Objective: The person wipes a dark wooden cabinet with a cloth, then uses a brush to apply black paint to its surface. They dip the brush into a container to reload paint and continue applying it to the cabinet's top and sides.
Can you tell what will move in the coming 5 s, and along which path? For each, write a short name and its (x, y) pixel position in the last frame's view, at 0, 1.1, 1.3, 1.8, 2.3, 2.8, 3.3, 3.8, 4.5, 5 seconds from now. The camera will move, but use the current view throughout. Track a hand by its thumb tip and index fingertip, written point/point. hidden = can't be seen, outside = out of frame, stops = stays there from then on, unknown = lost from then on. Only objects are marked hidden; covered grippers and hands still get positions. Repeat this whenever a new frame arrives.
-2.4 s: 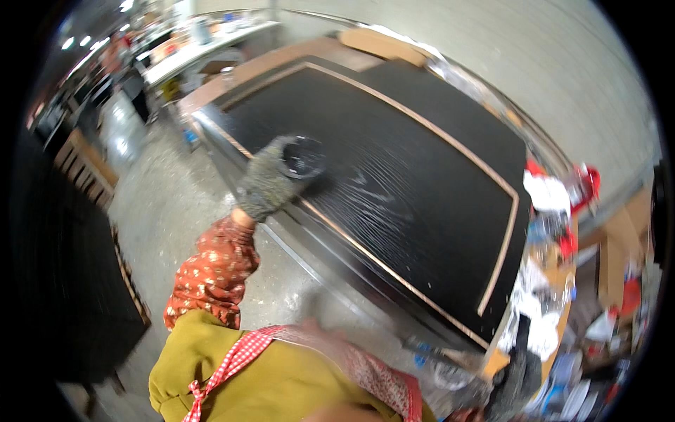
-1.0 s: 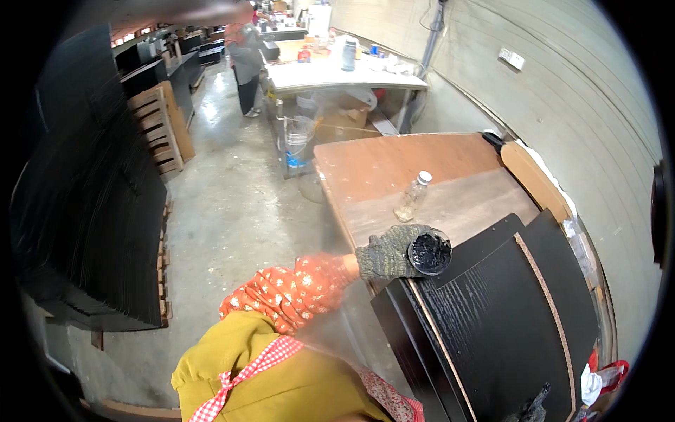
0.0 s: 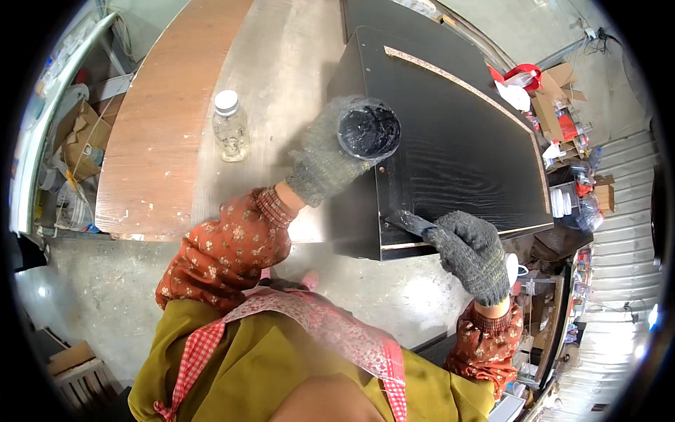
small cup of black paste: (369, 131) (358, 129) (360, 128) (356, 128) (361, 129) (384, 125) (371, 90) (365, 87) (369, 94) (320, 126)
narrow metal putty knife: (413, 224) (397, 211) (405, 204) (395, 213) (402, 216) (422, 232) hidden hidden hidden (390, 239)
left hand: (387, 152)/(373, 110) (381, 149)/(367, 109) (377, 147)/(363, 110) (375, 150)/(363, 114) (384, 153)/(368, 114) (402, 152)/(383, 114) (376, 112)/(356, 80) (378, 111)/(358, 76) (384, 114)/(365, 82) (343, 145)/(326, 115)
right hand: (432, 234)/(433, 238) (422, 211)/(426, 221) (432, 202)/(434, 216) (433, 229)/(417, 216) (440, 227)/(421, 212) (431, 235)/(418, 221) (431, 190)/(424, 196) (441, 191)/(431, 177) (437, 197)/(427, 180) (406, 260)/(398, 244)

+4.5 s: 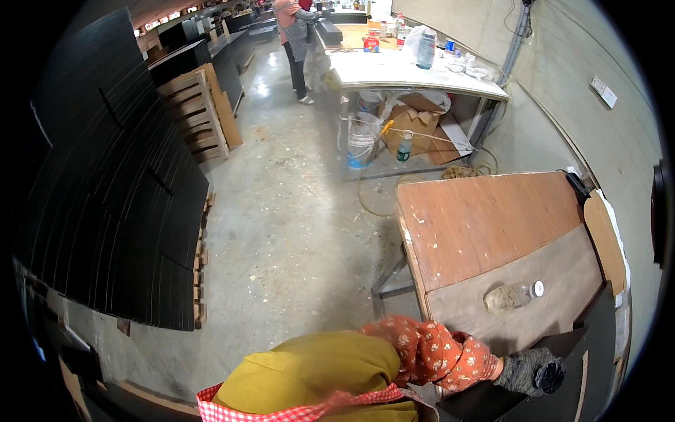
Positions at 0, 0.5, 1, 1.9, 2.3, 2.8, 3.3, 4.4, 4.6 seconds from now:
small cup of black paste: (550, 377) (531, 363) (511, 348) (512, 350) (511, 348) (512, 343) (510, 344) (507, 347) (494, 372)
narrow metal putty knife: hidden outside (435, 411) (424, 414) (417, 413) (419, 414) (437, 409) (438, 400) (427, 405)
left hand: (539, 394)/(556, 369) (523, 384)/(538, 362) (500, 368)/(525, 348) (506, 370)/(520, 360) (502, 372)/(519, 354) (504, 367)/(518, 349) (502, 370)/(518, 353) (501, 365)/(517, 352) (488, 379)/(508, 369)
right hand: outside outside outside outside outside/(430, 421) outside outside/(447, 417) (414, 404)/(431, 421) (406, 417)/(424, 421)

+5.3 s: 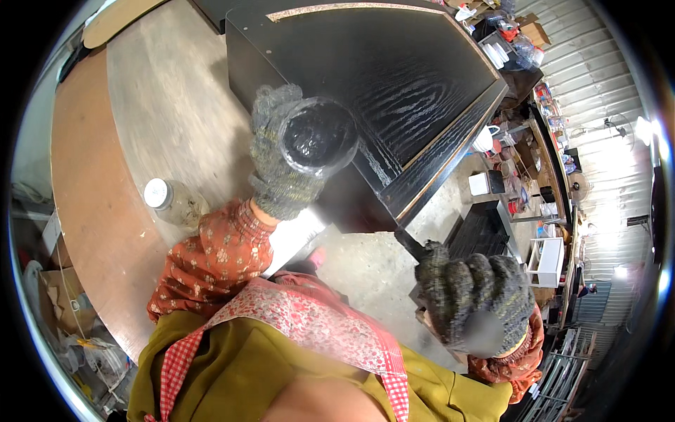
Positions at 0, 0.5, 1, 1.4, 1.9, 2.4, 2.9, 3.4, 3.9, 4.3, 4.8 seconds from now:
small cup of black paste: (319, 136) (252, 230) (238, 225) (233, 208) (260, 195) hidden hidden hidden hidden (243, 197) (240, 193)
narrow metal putty knife: (411, 245) (411, 222) (403, 220) (415, 233) (399, 172) (274, 31) (258, 13) (266, 23) (354, 170) (287, 74) (473, 198)
left hand: (324, 137)/(314, 107) (266, 240)/(257, 202) (251, 229)/(244, 207) (241, 215)/(235, 193) (271, 205)/(259, 175) (278, 209)/(275, 194) (281, 213)/(276, 196) (280, 219)/(278, 197) (278, 218)/(271, 189) (259, 210)/(255, 179) (260, 205)/(255, 182)
right hand: (437, 292)/(441, 252) (437, 224)/(430, 230) (429, 214)/(420, 221) (437, 227)/(435, 238) (429, 166)/(427, 180) (299, 21)/(302, 37) (269, 9)/(273, 16) (288, 25)/(281, 26) (374, 147)/(373, 159) (316, 83)/(310, 81) (490, 213)/(476, 214)

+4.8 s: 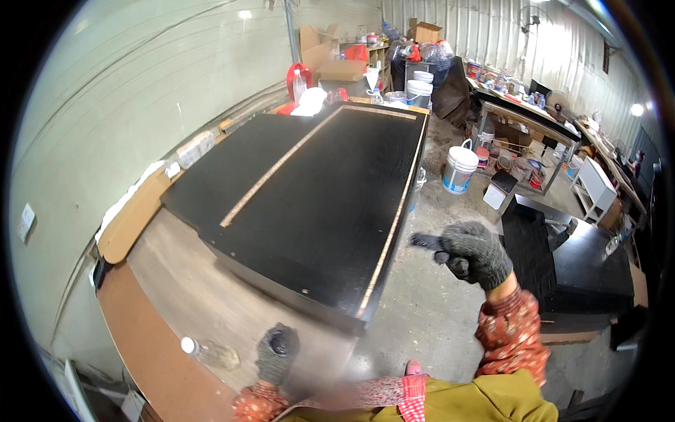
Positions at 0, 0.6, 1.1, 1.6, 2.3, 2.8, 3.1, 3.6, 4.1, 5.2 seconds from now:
small cup of black paste: (281, 342) (444, 322) (443, 282) (455, 211) (454, 156) (429, 132) (407, 113) (363, 105) (358, 101) (373, 91)
narrow metal putty knife: (427, 242) (497, 280) (469, 263) (480, 196) (459, 121) (414, 116) (391, 103) (352, 93) (348, 88) (363, 78)
black wood-grain panel with bare strips: (332, 206) (332, 206) (332, 206) (332, 206) (332, 206) (332, 206) (332, 206) (332, 206) (332, 206) (361, 207)
left hand: (301, 344)/(287, 330) (454, 328)/(443, 311) (449, 287)/(442, 280) (461, 213)/(455, 205) (455, 155)/(451, 154) (431, 136)/(423, 137) (418, 128)/(408, 132) (417, 135)/(412, 129) (397, 117)/(382, 110) (443, 147)/(429, 142)
right hand: (448, 240)/(442, 250) (510, 280)/(509, 286) (481, 258)/(480, 266) (491, 194)/(487, 198) (468, 141)/(462, 131) (434, 131)/(421, 122) (409, 118)/(398, 109) (364, 109)/(356, 101) (361, 105)/(350, 96) (373, 94)/(365, 86)

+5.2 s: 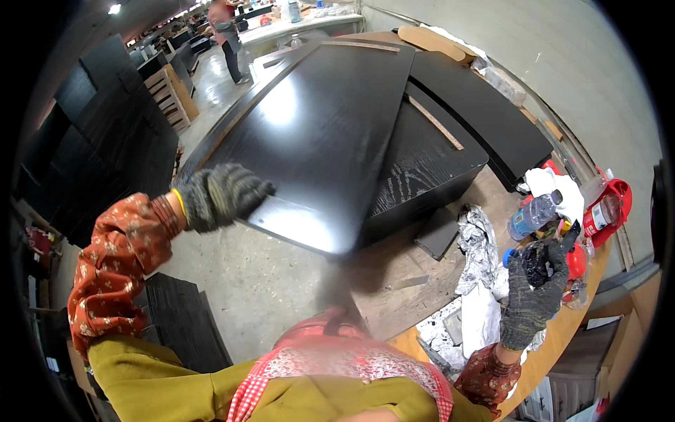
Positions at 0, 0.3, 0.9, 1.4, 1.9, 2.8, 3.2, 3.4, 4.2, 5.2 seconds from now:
small cup of black paste: (533, 267) (531, 291) (512, 312) (497, 284) (412, 263) (200, 236) (204, 235) (202, 224) stops
narrow metal putty knife: (570, 238) (569, 266) (554, 296) (542, 258) (449, 204) (199, 238) (195, 236) (193, 232) (207, 214) (215, 215)
black wood-grain panel with bare strips: (311, 127) (334, 97) (332, 77) (347, 102) (322, 131) stops
left hand: (249, 206)/(270, 184) (342, 142)/(341, 112) (367, 112)/(361, 109) (331, 166)/(349, 127) (345, 264)/(364, 191) (199, 243)/(202, 223) (200, 241)/(208, 226) (200, 235)/(208, 218) (201, 232)/(209, 214) (198, 234)/(206, 210)
right hand: (519, 258)/(547, 247) (513, 282)/(547, 270) (495, 306)/(533, 297) (474, 277)/(512, 253) (388, 272)/(420, 232) (202, 251)/(206, 232) (201, 255)/(200, 232) (195, 245)/(194, 223) (205, 224)/(209, 221) (211, 246)/(213, 226)

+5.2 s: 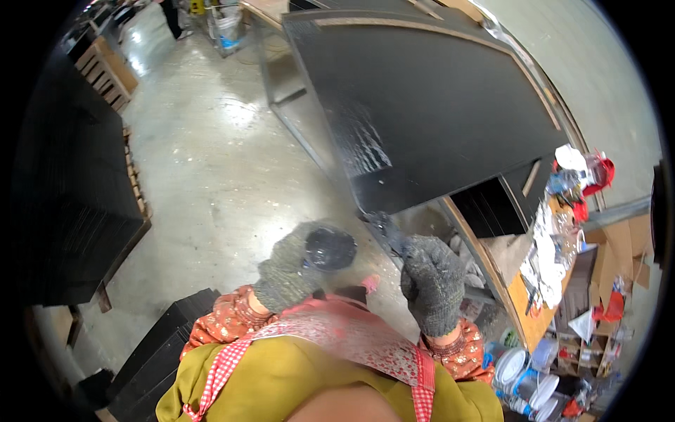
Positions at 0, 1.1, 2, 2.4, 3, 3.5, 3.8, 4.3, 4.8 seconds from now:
small cup of black paste: (330, 249) (343, 252) (316, 231) (310, 214) (307, 221) (316, 231) stops
narrow metal putty knife: (388, 234) (385, 270) (392, 269) (396, 269) (386, 252) (375, 249) (370, 249) (373, 250) (383, 249)
left hand: (344, 267)/(335, 224) (337, 265)/(344, 233) (321, 260)/(322, 208) (311, 234)/(326, 197) (314, 247)/(326, 207) (317, 251)/(332, 216) (316, 253)/(334, 215) (322, 256)/(336, 217) (323, 256)/(335, 217)
right hand: (411, 282)/(407, 255) (399, 286)/(389, 272) (459, 295)/(453, 273) (404, 294)/(412, 273) (386, 280)/(398, 261) (380, 286)/(390, 264) (375, 283)/(389, 258) (361, 288)/(393, 258) (379, 281)/(392, 256)

